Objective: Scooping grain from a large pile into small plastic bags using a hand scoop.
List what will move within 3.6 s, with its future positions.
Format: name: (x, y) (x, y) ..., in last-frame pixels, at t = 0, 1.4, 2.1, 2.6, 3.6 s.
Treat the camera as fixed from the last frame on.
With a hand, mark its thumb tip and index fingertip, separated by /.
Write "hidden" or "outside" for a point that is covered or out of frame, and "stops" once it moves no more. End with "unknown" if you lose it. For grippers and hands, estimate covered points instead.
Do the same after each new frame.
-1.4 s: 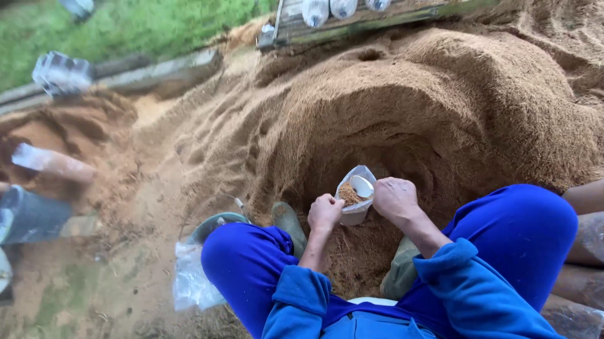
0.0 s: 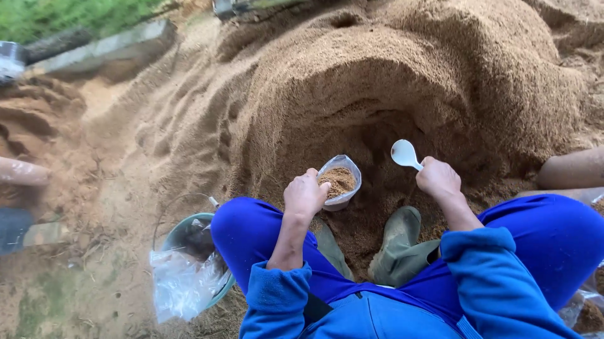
white plastic scoop: (406, 155) (384, 143) (377, 131) (350, 168) (347, 171)
left hand: (327, 184)/(316, 179) (330, 174)/(322, 177) (317, 172)/(315, 177) (318, 169)/(317, 174) (320, 173)/(316, 177)
right hand: (425, 171)/(423, 172) (386, 147)/(386, 146) (399, 146)/(397, 143) (378, 176)/(375, 175) (376, 174)/(375, 176)

